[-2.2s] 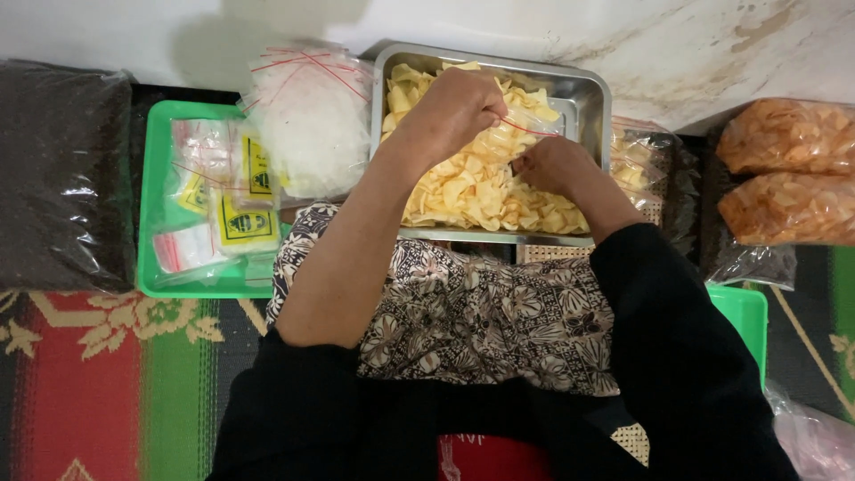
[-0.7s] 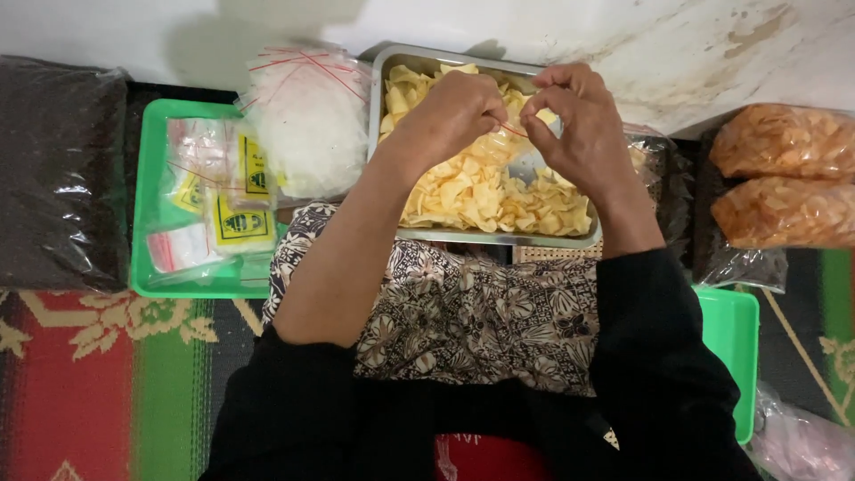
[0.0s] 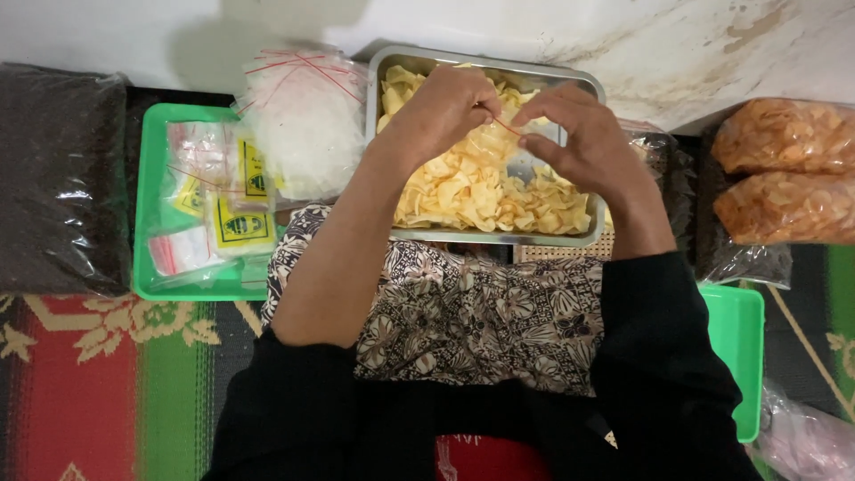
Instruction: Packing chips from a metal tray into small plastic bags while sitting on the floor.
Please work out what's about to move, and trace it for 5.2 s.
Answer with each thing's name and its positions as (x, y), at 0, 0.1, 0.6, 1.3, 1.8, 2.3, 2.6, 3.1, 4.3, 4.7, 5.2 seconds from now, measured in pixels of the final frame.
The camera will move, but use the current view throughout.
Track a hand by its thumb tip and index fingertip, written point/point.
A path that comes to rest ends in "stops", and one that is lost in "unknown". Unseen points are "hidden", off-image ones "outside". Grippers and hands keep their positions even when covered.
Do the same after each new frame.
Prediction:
small zip bag of chips: (494, 142) (492, 142) (499, 138) (505, 141) (507, 137) (515, 117) (516, 131) (506, 144) (500, 140) (503, 129) (502, 130)
left hand: (496, 114)/(495, 124) (497, 117)/(501, 126) (496, 114)/(497, 125) (480, 124)/(493, 127) (490, 117)/(498, 117) (503, 134)/(492, 105) (495, 135)/(490, 129) (509, 133)/(505, 131) (499, 126)/(498, 118) (503, 114)/(505, 112) (501, 111)/(504, 108)
right hand: (523, 143)/(515, 128) (514, 146)/(509, 127) (534, 138)/(539, 132) (541, 135)/(547, 133) (543, 132)/(550, 125) (554, 117)/(563, 119) (552, 121)/(562, 121) (521, 130)/(522, 127) (543, 131)/(532, 127) (542, 121)/(540, 91) (544, 109)/(540, 111)

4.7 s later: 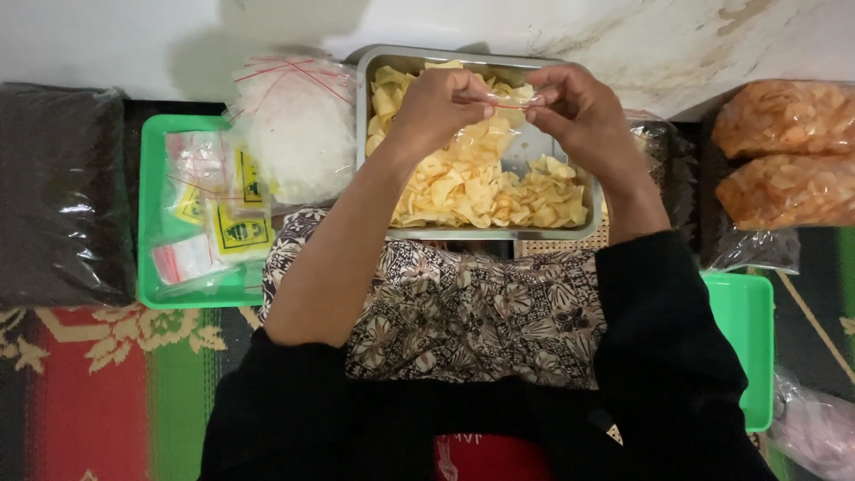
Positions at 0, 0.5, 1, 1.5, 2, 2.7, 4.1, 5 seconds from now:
right hand: (531, 115)/(526, 84) (533, 102)/(529, 104) (524, 103)/(523, 101) (501, 108)/(503, 109) (499, 108)/(503, 107) (508, 105)/(510, 106) (509, 104)/(512, 98) (519, 101)/(522, 98)

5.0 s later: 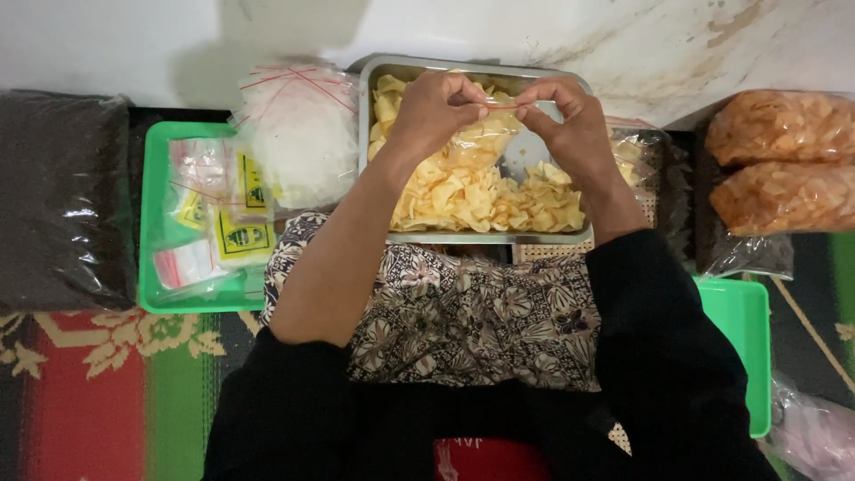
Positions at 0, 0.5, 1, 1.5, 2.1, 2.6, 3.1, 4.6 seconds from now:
small zip bag of chips: (485, 132) (489, 133) (485, 134) (489, 135) (491, 132) (492, 132) (498, 132) (509, 93)
left hand: (486, 110)/(488, 108) (488, 110)/(488, 109) (495, 110)/(492, 109) (495, 113)/(493, 109) (485, 105)/(485, 105) (484, 108)/(481, 108) (472, 109)/(468, 111) (506, 156)/(464, 98)
right hand: (517, 107)/(519, 105) (518, 106)/(524, 108) (516, 108)/(520, 109) (516, 108)/(519, 113) (522, 105)/(524, 108) (520, 105)/(524, 112) (522, 105)/(525, 111) (511, 134)/(520, 78)

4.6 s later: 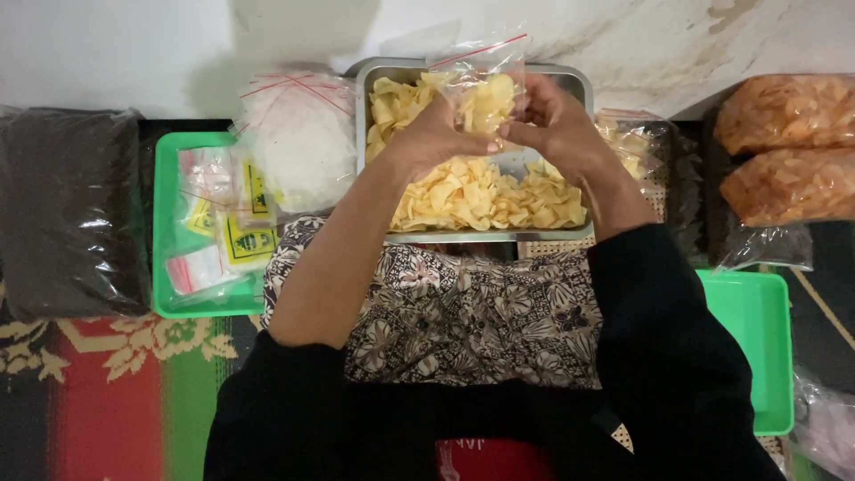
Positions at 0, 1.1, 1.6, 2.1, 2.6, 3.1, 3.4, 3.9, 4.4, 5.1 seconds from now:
small zip bag of chips: (482, 94) (751, 167) (662, 220) (626, 198) (625, 199) (624, 188) stops
left hand: (501, 154)/(460, 98) (494, 129)/(491, 84) (469, 117)/(470, 71) (465, 95)/(458, 55) (435, 59)/(427, 26) (429, 85)/(434, 50) (255, 67)/(275, 49) (294, 121)/(278, 90) (327, 133)/(344, 99) (336, 141)/(347, 100)
right hand: (505, 132)/(514, 76) (715, 180)/(737, 153) (638, 243)/(642, 240) (595, 231)/(599, 232) (588, 237)/(612, 229) (623, 192)/(629, 183) (687, 101)/(692, 89) (504, 104)/(492, 82) (522, 98)/(511, 76) (524, 105)/(512, 81)

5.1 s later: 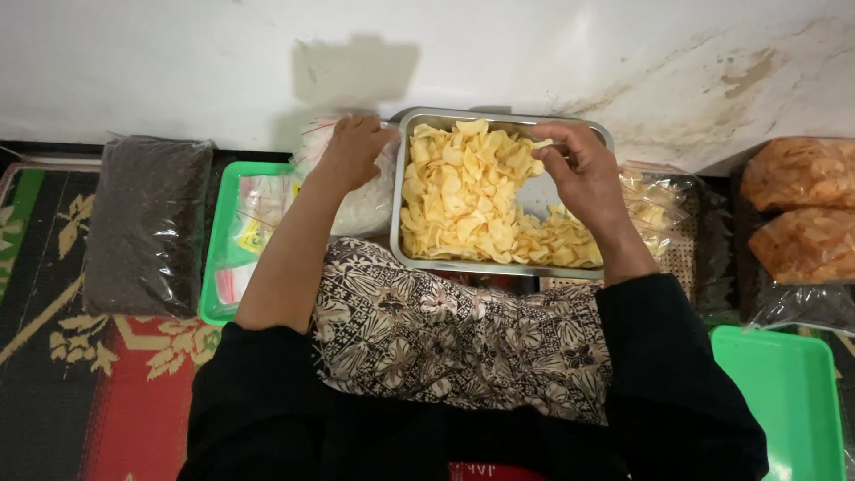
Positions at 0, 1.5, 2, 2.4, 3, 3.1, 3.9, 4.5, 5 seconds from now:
empty clear zip bag: (353, 163) (486, 166) (513, 158) (507, 152) (507, 161) (510, 160) (508, 134) (506, 135) (507, 141)
left hand: (377, 173)/(391, 139) (480, 146)/(503, 115) (509, 148)/(509, 135) (504, 140)/(511, 123) (506, 146)/(509, 142) (512, 139)/(515, 122) (515, 141)/(513, 146) (514, 145)/(515, 146) (513, 148)/(513, 150)
right hand: (546, 148)/(536, 127) (512, 161)/(516, 122) (544, 136)/(545, 117) (529, 147)/(529, 124) (521, 154)/(517, 149) (524, 152)/(526, 147) (512, 155)/(522, 152) (516, 164)/(520, 143) (524, 158)/(521, 144)

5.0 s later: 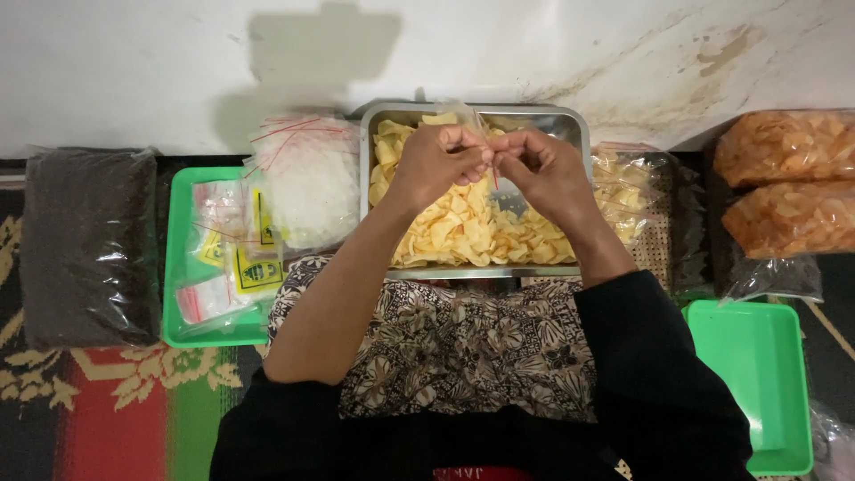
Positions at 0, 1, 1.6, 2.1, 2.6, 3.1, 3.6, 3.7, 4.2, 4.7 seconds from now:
empty clear zip bag: (477, 144) (479, 175) (480, 212) (495, 230) (499, 221) (505, 221) (504, 211) (506, 216) (499, 211) (520, 209)
left hand: (484, 153)/(485, 154) (471, 149)/(476, 141) (497, 187)/(501, 170) (489, 188)/(469, 205) (494, 152)/(484, 168) (502, 178)/(504, 172) (495, 200)/(503, 185) (493, 213)/(495, 200) (502, 170)/(506, 173) (496, 203)/(506, 190)
right hand: (497, 162)/(492, 147) (498, 165)/(482, 161) (498, 192)/(495, 198) (522, 168)/(527, 180) (523, 167)/(514, 172) (535, 170)/(529, 175) (536, 176)/(525, 178) (537, 181)/(528, 187) (530, 207)/(512, 204) (543, 195)/(524, 200)

